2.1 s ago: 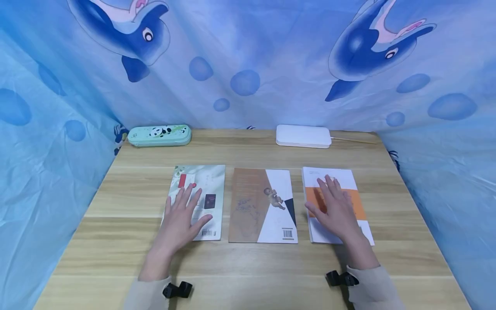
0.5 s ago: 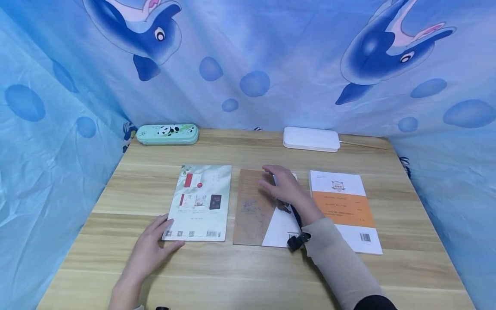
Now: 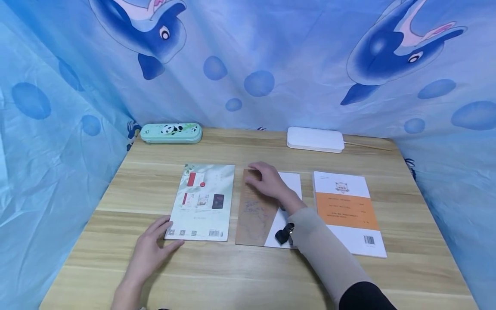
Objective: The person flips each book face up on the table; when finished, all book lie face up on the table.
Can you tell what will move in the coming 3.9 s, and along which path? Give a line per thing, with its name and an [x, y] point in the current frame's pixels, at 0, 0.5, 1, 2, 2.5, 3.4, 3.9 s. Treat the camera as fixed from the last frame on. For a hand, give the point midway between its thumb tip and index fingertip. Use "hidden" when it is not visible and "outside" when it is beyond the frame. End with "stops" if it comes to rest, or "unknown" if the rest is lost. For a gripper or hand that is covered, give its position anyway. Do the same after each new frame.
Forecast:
white paperback with a dark cover illustration: [203, 201] [203, 201] [204, 202] [202, 200] [202, 195] [196, 187] [188, 185]
left hand: [171, 235] [170, 236] [169, 235] [171, 237] [165, 233] [152, 227] [150, 224]
right hand: [242, 172] [229, 170] [229, 169] [227, 164] [222, 158] [223, 148] [222, 144]

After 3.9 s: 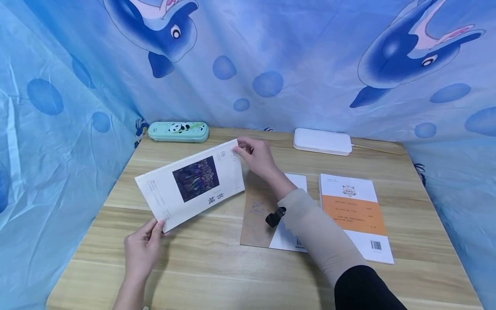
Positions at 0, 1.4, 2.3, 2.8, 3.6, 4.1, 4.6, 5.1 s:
white paperback with a dark cover illustration: [195, 183] [195, 189] [197, 191] [197, 191] [198, 193] [201, 196] stops
left hand: [156, 220] [151, 211] [166, 197] [164, 190] [161, 197] [165, 207] [168, 216] [171, 224]
right hand: [229, 143] [221, 168] [222, 177] [223, 191] [229, 182] [231, 180] [229, 176] [229, 173]

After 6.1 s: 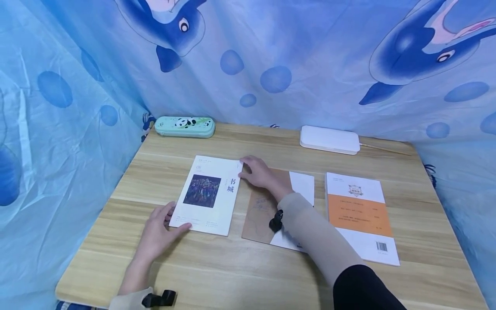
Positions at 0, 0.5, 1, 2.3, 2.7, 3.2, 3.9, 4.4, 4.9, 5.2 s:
brown and white art book: [281, 207] [281, 207] [281, 207] [281, 207] [281, 207] [281, 207] [283, 210] [283, 208] [284, 201] [286, 195]
left hand: [175, 215] [196, 203] [233, 213] [255, 208] [254, 212] [255, 224] [254, 225] [254, 226] [250, 222] [244, 215]
right hand: [234, 168] [245, 164] [264, 168] [302, 175] [306, 175] [307, 183] [309, 182] [310, 181] [315, 178] [320, 168]

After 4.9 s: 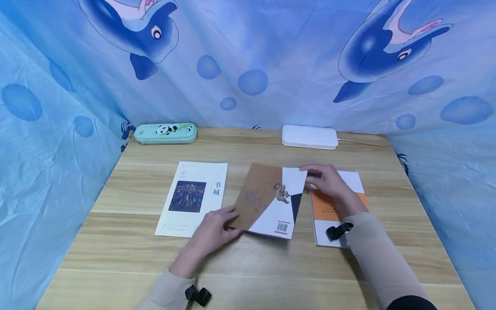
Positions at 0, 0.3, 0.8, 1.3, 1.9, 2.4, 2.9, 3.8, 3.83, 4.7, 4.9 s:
brown and white art book: [269, 200] [270, 194] [266, 183] [262, 178] [261, 183] [260, 190] [258, 201] stops
left hand: [236, 223] [230, 217] [226, 209] [223, 206] [222, 211] [223, 217] [225, 227] [226, 195] stops
right hand: [298, 176] [301, 166] [305, 153] [305, 151] [297, 153] [288, 155] [276, 164] [278, 190] [279, 191] [287, 201] [289, 198]

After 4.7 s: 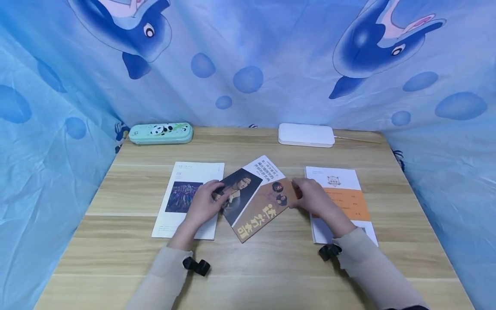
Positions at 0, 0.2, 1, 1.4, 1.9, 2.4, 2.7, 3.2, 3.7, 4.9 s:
left hand: [222, 190] [221, 194] [232, 218] [234, 223] [236, 218] [256, 215] [264, 212] [280, 217] [292, 220] [316, 232]
right hand: [285, 199] [287, 196] [284, 179] [280, 176] [281, 176] [302, 172] [314, 175] [337, 178] [358, 178] [354, 175]

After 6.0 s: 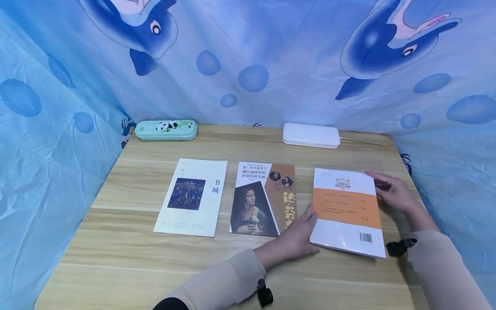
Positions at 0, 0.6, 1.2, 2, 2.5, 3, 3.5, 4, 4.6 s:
orange and white illustrated book: [346, 209] [343, 200] [341, 184] [337, 183] [336, 196] [331, 202] [329, 207] [328, 207] [332, 210]
left hand: [315, 233] [311, 223] [299, 205] [297, 213] [302, 222] [289, 204] [284, 208] [290, 198] [300, 208]
right hand: [366, 179] [375, 178] [376, 162] [376, 153] [365, 156] [343, 162] [343, 171] [359, 190] [362, 189]

